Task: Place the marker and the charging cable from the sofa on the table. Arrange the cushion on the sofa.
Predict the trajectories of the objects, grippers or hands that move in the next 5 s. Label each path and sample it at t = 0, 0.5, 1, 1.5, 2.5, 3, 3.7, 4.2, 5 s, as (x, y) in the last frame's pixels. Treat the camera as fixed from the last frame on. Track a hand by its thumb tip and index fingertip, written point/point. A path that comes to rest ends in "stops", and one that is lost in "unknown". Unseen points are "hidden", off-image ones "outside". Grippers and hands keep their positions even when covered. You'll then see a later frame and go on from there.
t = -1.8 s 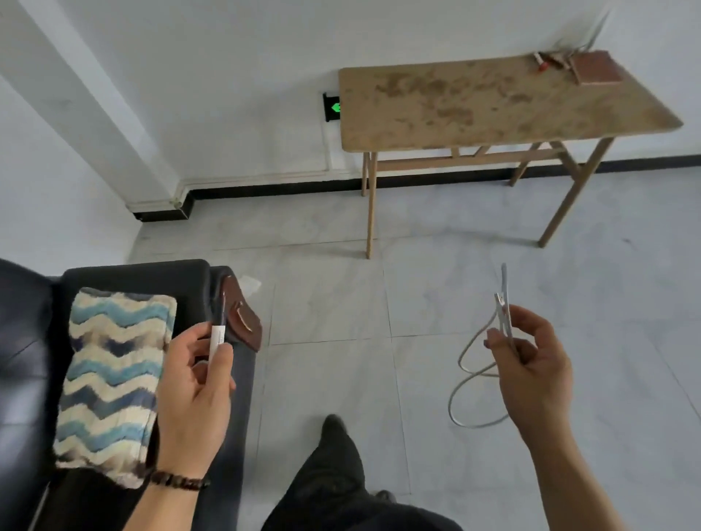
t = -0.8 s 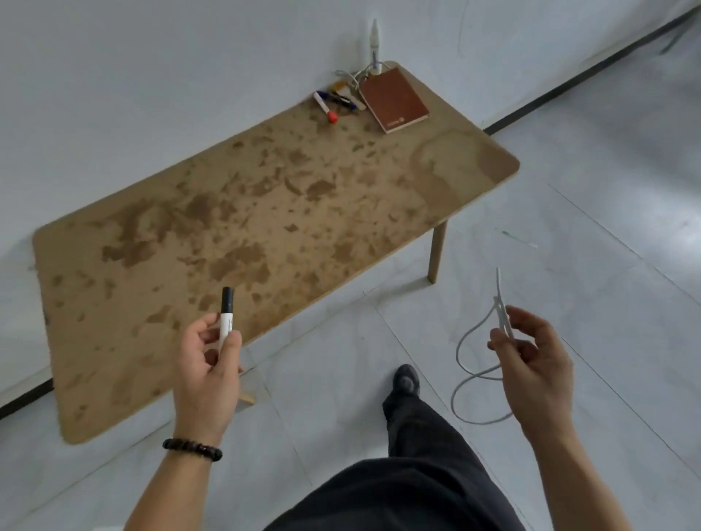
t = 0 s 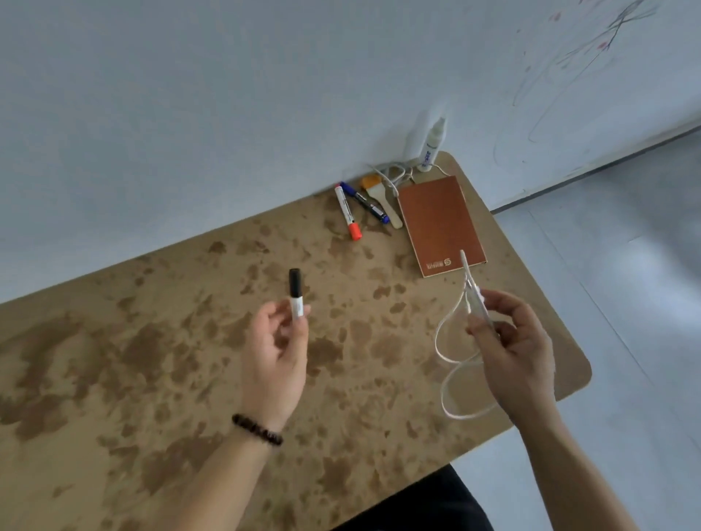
white marker with black cap: (297, 304) (376, 234) (373, 236) (373, 236) (373, 236) hidden hidden hidden hidden
white charging cable: (460, 353) (423, 217) (409, 225) (409, 225) (409, 225) hidden hidden hidden hidden
left hand: (306, 308)/(299, 300) (381, 225)/(373, 221) (385, 254)/(353, 228) (385, 249)/(355, 224) outside unknown
right hand: (473, 313)/(479, 295) (429, 193)/(430, 184) (434, 255)/(444, 229) (428, 249)/(436, 223) outside/(451, 466) outside unknown

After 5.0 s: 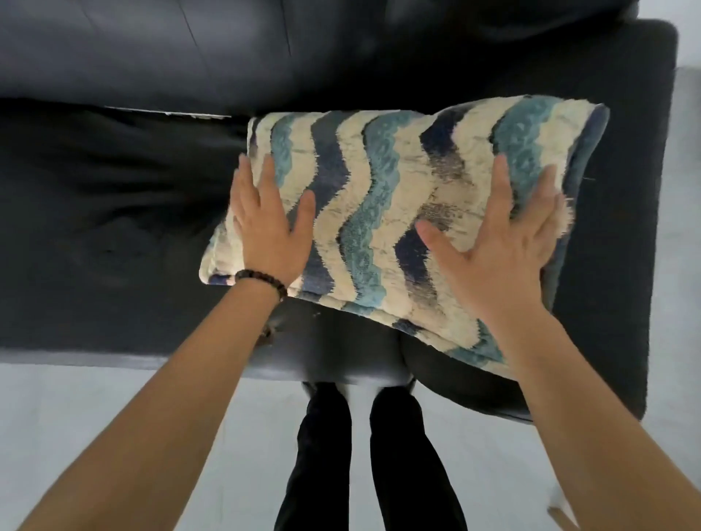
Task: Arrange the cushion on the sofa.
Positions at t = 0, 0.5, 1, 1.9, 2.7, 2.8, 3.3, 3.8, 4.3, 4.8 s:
wavy-striped cushion: (394, 224) (359, 232) (165, 170) (148, 78) (164, 85) (146, 78) (167, 104) stops
left hand: (307, 192)/(265, 159) (250, 196)/(246, 213) outside outside outside outside unknown
right hand: (421, 221)/(501, 156) (403, 240)/(452, 205) (217, 231)/(269, 208) (194, 109)/(285, 98) (212, 96)/(233, 99) (178, 70)/(205, 67) unknown

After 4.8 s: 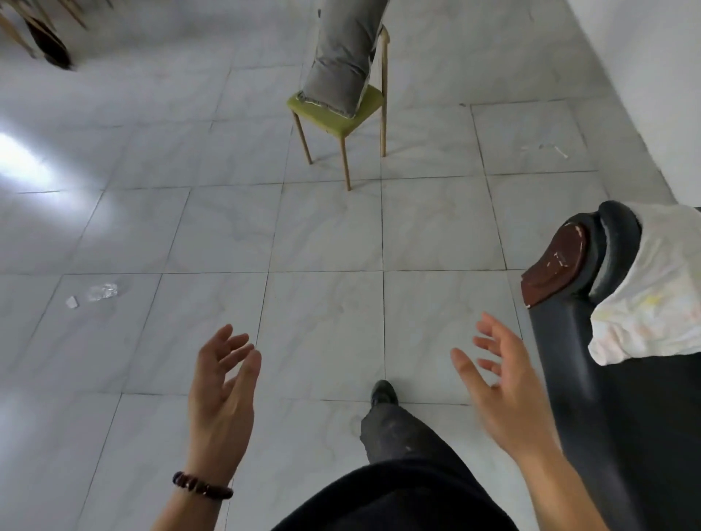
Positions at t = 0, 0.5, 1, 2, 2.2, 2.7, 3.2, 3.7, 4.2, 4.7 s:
wavy-striped cushion with grey back: (343, 53) (343, 53) (343, 53) (353, 43) (353, 37) outside outside outside outside outside
left hand: (253, 356)/(234, 325) (231, 135)/(215, 125) outside (329, 33)/(314, 38) (329, 25)/(325, 37) outside outside outside (696, 89)/(690, 81) outside
right hand: (457, 356)/(481, 316) (352, 107)/(364, 85) outside (345, 44)/(375, 48) (345, 36)/(369, 42) outside outside (368, 16)/(380, 35) (653, 167)/outside outside

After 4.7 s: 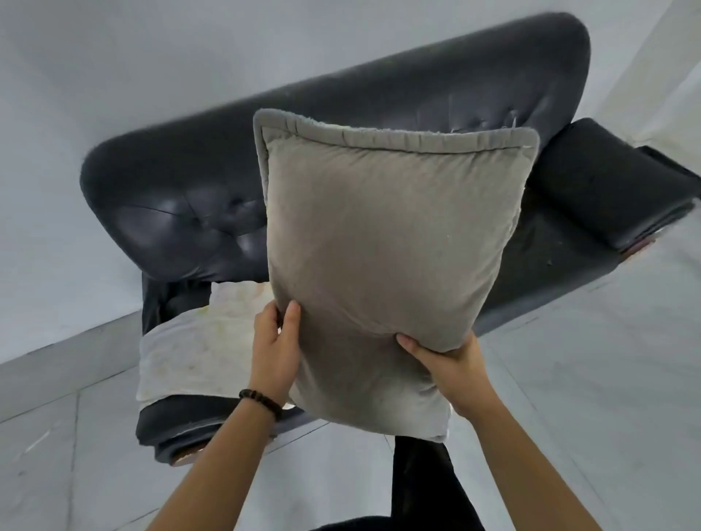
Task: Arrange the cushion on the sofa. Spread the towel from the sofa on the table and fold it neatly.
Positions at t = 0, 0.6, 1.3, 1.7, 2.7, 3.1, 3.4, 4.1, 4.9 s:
wavy-striped cushion with grey back: (383, 268) (372, 238) (368, 295) (339, 237) (332, 238) (331, 241) stops
white towel with pastel stripes: (206, 345) (206, 345) (206, 345) (206, 345) (206, 345) (206, 345) (206, 345) (237, 355) (350, 209)
left hand: (295, 302)/(302, 314) (295, 220)/(315, 222) (326, 284)/(298, 298) (303, 252)/(286, 254) (287, 250)/(284, 250) (285, 252)/(281, 253) (266, 296)/(260, 296) (269, 344)/(266, 355) (315, 124)/(287, 122)
right hand: (398, 337)/(420, 309) (395, 273)/(391, 251) (396, 270)/(422, 266) (382, 222)/(394, 223) (375, 222)/(377, 221) (368, 229)/(372, 223) (328, 268)/(333, 251) (320, 324)/(320, 322) (372, 97)/(358, 95)

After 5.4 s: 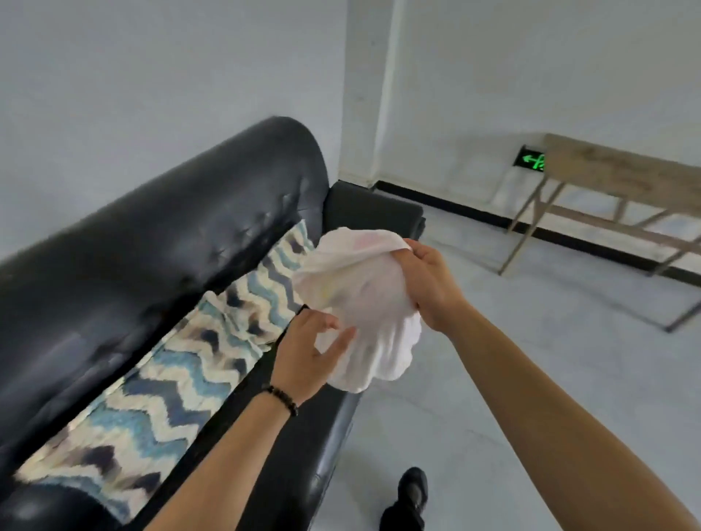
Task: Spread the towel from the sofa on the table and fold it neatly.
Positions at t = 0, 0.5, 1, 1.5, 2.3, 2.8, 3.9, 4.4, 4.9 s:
white towel with pastel stripes: (359, 304) (607, 380) outside outside outside (658, 80) (611, 109) (590, 158) (581, 156)
left hand: (355, 331)/(340, 330) (567, 250)/(567, 260) outside outside outside (646, 33)/(644, 36) (640, 45)/(647, 45) (585, 139)/(582, 132) (616, 165)/(614, 170)
right hand: (389, 243)/(374, 248) (700, 339)/(691, 318) (677, 287)/(687, 270) outside outside outside (592, 147)/(590, 157) (632, 167)/(631, 165) (636, 176)/(632, 174)

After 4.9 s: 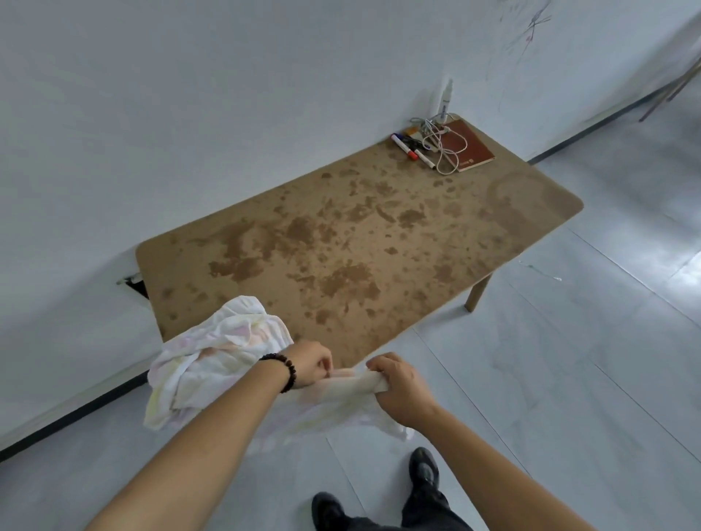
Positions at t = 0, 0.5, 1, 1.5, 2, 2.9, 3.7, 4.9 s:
white towel with pastel stripes: (246, 383) (292, 371) (247, 323) (299, 362) (284, 327) (261, 81) (322, 274) outside
left hand: (326, 365)/(330, 371) (274, 299)/(263, 283) outside (190, 313)/(174, 345) (117, 268)/(136, 260) outside (244, 385)/(244, 404) unknown
right hand: (381, 387)/(369, 372) (364, 256)/(377, 261) (359, 269)/(371, 263) (429, 220)/(425, 229) (379, 299)/(399, 287) outside (467, 274)/(469, 281) outside

